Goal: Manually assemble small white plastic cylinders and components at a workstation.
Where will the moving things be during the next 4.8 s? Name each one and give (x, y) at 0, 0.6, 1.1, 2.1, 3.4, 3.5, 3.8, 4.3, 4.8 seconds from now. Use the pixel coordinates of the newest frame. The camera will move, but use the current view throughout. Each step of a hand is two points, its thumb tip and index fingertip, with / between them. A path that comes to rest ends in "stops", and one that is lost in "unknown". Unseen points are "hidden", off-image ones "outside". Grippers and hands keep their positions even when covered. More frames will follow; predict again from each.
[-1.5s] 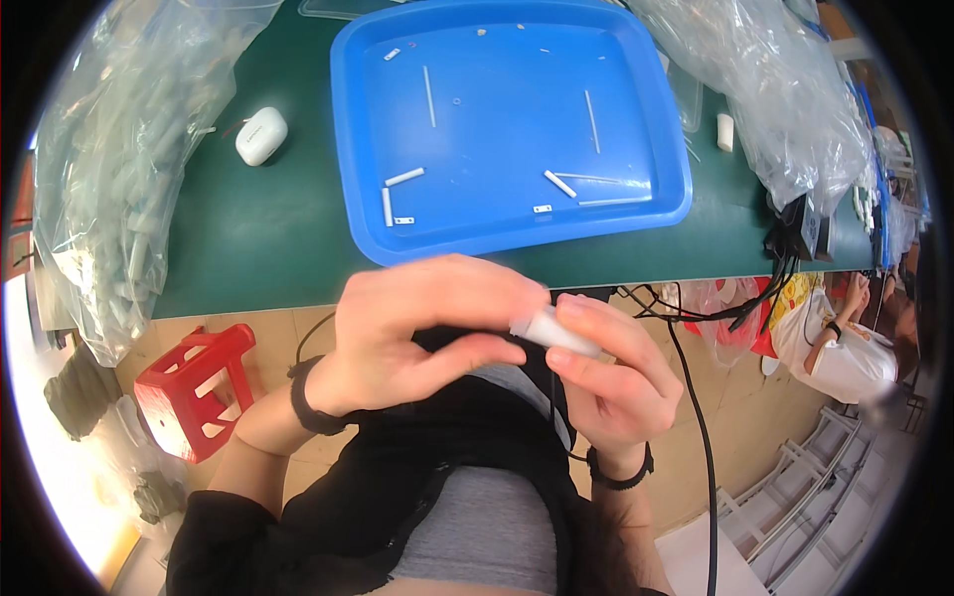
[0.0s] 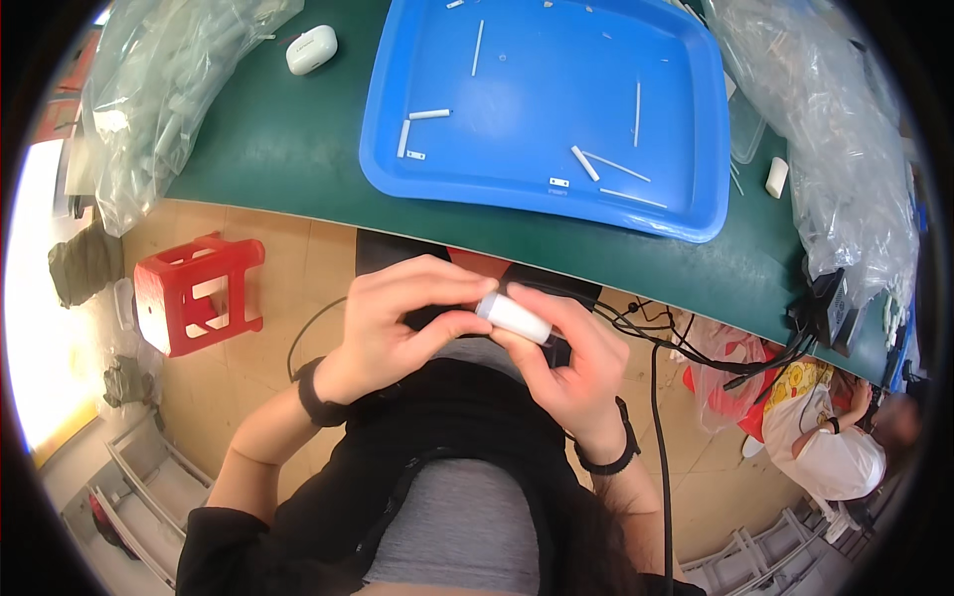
white plastic cylinder with red wires: (514, 317) (519, 298) (516, 300) (501, 297) (507, 309) (506, 309) (504, 277) (477, 230) hidden
left hand: (478, 320)/(487, 287) (487, 309)/(492, 313) (499, 301)/(496, 308) (503, 282)/(514, 266) (472, 329)/(502, 265) (471, 329)/(495, 262) (468, 298)/(470, 236) (449, 239)/(447, 183) unknown
right hand: (505, 328)/(519, 291) (531, 295)/(496, 301) (529, 289)/(491, 296) (523, 290)/(469, 312) (513, 321)/(524, 279) (511, 321)/(525, 274) (547, 317)/(572, 265) (524, 256)/(522, 233) (618, 267)/(619, 252)

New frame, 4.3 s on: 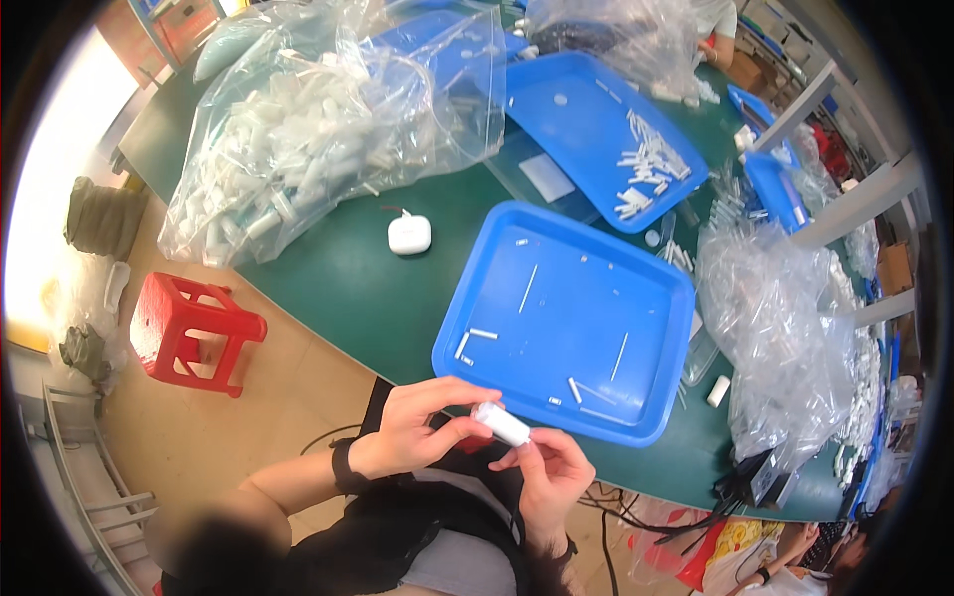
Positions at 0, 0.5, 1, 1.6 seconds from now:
left hand: (486, 426)/(497, 394) (428, 32)/(432, 23) (345, 47)/(335, 29) (406, 389)/(390, 381)
right hand: (526, 443)/(528, 429) (584, 457)/(586, 447) (565, 456)/(570, 447) (628, 433)/(658, 424)

